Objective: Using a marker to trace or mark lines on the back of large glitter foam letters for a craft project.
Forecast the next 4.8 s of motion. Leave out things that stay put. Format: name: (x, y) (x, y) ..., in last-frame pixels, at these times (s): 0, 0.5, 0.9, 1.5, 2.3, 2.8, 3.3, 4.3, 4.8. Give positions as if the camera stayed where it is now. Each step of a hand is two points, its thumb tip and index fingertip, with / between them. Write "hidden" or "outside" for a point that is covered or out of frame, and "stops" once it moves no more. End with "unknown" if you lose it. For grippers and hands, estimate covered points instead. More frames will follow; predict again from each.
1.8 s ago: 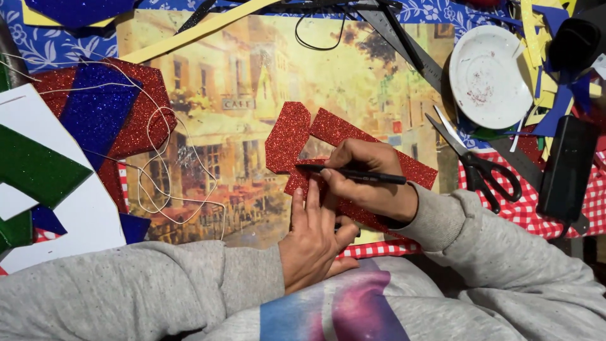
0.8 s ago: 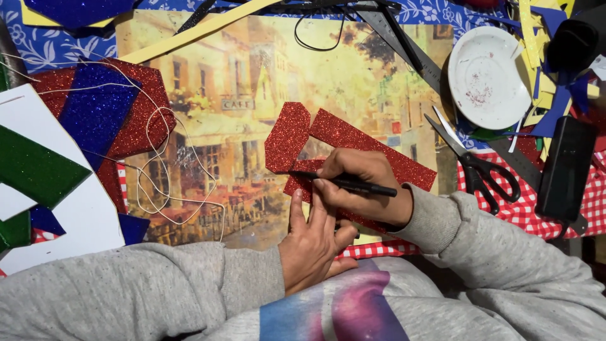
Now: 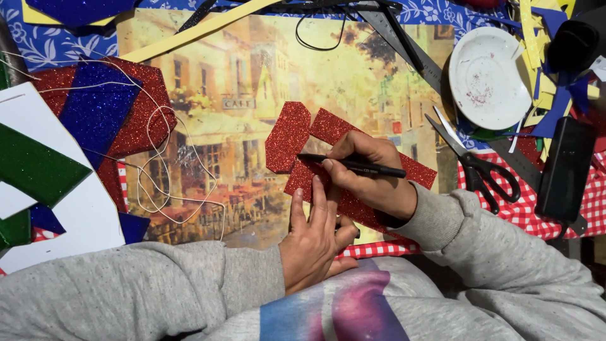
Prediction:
red glitter foam letter Ñ: (348, 170) (349, 170) (349, 169) (349, 171) (349, 171) (349, 171) (339, 165) (293, 124) (293, 121)
black marker: (351, 165) (351, 164) (351, 163) (351, 168) (352, 169) (356, 169) (402, 150) (435, 192) (392, 203)
left hand: (356, 265)/(334, 224) (356, 264)/(333, 223) (357, 266)/(334, 223) (357, 267)/(334, 224) (356, 266)/(334, 222) (356, 267)/(331, 224) (364, 256)/(331, 205) (355, 261)/(342, 234) (355, 249)/(337, 234)
right hand: (329, 169)/(336, 168) (328, 166)/(337, 165) (330, 167)/(336, 166) (332, 164)/(338, 162) (331, 164)/(341, 160) (333, 165)/(344, 164) (375, 147)/(372, 135) (435, 173)/(424, 158) (372, 196)/(374, 192)

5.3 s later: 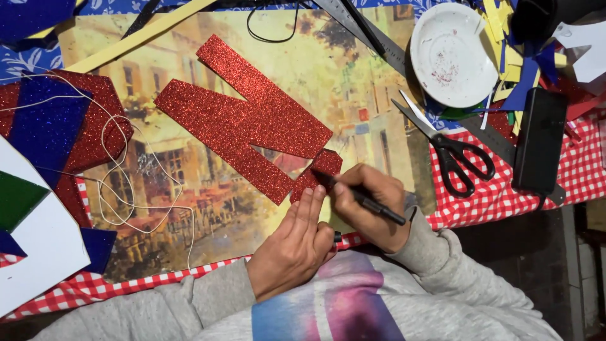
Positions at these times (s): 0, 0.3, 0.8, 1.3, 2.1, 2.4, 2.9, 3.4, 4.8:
red glitter foam letter Ñ: (256, 120) (255, 118) (255, 118) (256, 119) (255, 121) (256, 123) (255, 122) (249, 124) (264, 172)
black marker: (359, 196) (356, 196) (355, 198) (366, 188) (366, 187) (370, 184) (370, 183) (403, 171) (419, 170)
black marker cap: (337, 237) (336, 236) (337, 236) (337, 237) (337, 237) (337, 239) (336, 237) (345, 220) (271, 189)
left hand: (334, 243)/(312, 230) (333, 243)/(311, 233) (335, 248)/(313, 230) (337, 248)/(313, 230) (337, 250)/(313, 232) (337, 251)/(314, 233) (336, 251)/(313, 233) (351, 253)/(328, 214) (281, 221)/(258, 179)
right hand: (338, 189)/(342, 186) (333, 193)/(338, 189) (333, 197)/(336, 191) (346, 182)/(347, 179) (347, 179)/(350, 179) (349, 174)/(351, 174) (349, 175)/(351, 174) (391, 155)/(392, 152) (399, 158)/(402, 150)

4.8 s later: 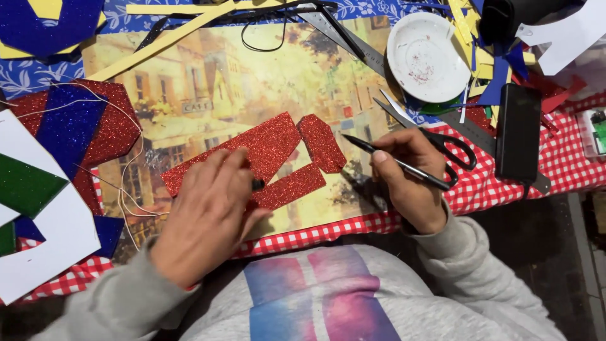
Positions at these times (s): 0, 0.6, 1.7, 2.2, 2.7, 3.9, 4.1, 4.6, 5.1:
red glitter foam letter Ñ: (251, 169) (261, 174) (259, 173) (261, 172) (259, 171) (211, 119) (205, 119) stops
black marker: (396, 163) (344, 126) (335, 145) (334, 144) (360, 134) (360, 110) (352, 118) stops
black marker cap: (258, 185) (300, 188) (297, 188) (297, 187) (293, 183) (286, 157) stops
left hand: (267, 213)/(245, 176) (295, 210)/(287, 173) (296, 212)/(286, 176) (297, 212)/(285, 177) (294, 208)/(287, 163) (285, 185)/(292, 151) (279, 178)/(288, 157) (279, 176)/(283, 156) (279, 176)/(282, 158)
right hand: (376, 153)/(379, 145) (328, 123)/(329, 117) (321, 137)/(325, 136) (321, 136)/(325, 134) (349, 123)/(353, 120) (347, 112)/(343, 114) (338, 118)/(335, 119) (335, 117)/(332, 120) (334, 114)/(332, 116)

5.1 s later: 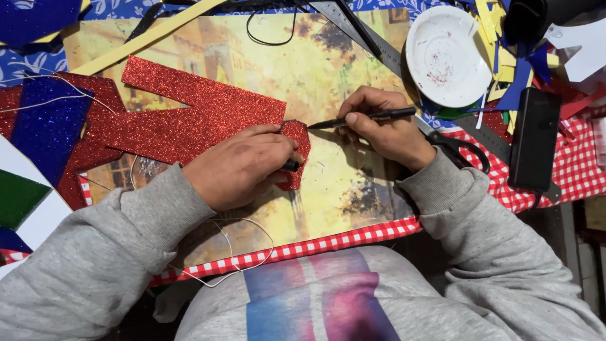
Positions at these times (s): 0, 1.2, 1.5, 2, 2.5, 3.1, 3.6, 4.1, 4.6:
red glitter foam letter Ñ: (205, 120) (205, 121) (204, 122) (205, 121) (205, 122) (205, 124) (219, 126) (245, 133) (301, 98)
black marker: (362, 118) (363, 129) (362, 127) (363, 130) (361, 124) (360, 120) (406, 96) (489, 148) (502, 156)
black marker cap: (291, 165) (291, 166) (290, 166) (291, 165) (290, 165) (291, 167) (284, 143) (246, 76) (210, 147)
left hand: (286, 184)/(290, 164) (287, 185)/(292, 164) (287, 185)/(290, 164) (286, 185)/(289, 163) (286, 185)/(287, 164) (287, 185)/(287, 166) (291, 154)/(289, 119) (259, 159)/(231, 76) (273, 158)/(236, 153)
right hand: (347, 117)/(344, 118) (348, 130)/(345, 133) (348, 128)/(345, 133) (348, 128)/(345, 133) (346, 121)/(343, 123) (345, 118)/(343, 120) (405, 84)/(397, 79) (496, 137)/(488, 123) (482, 176)/(496, 126)

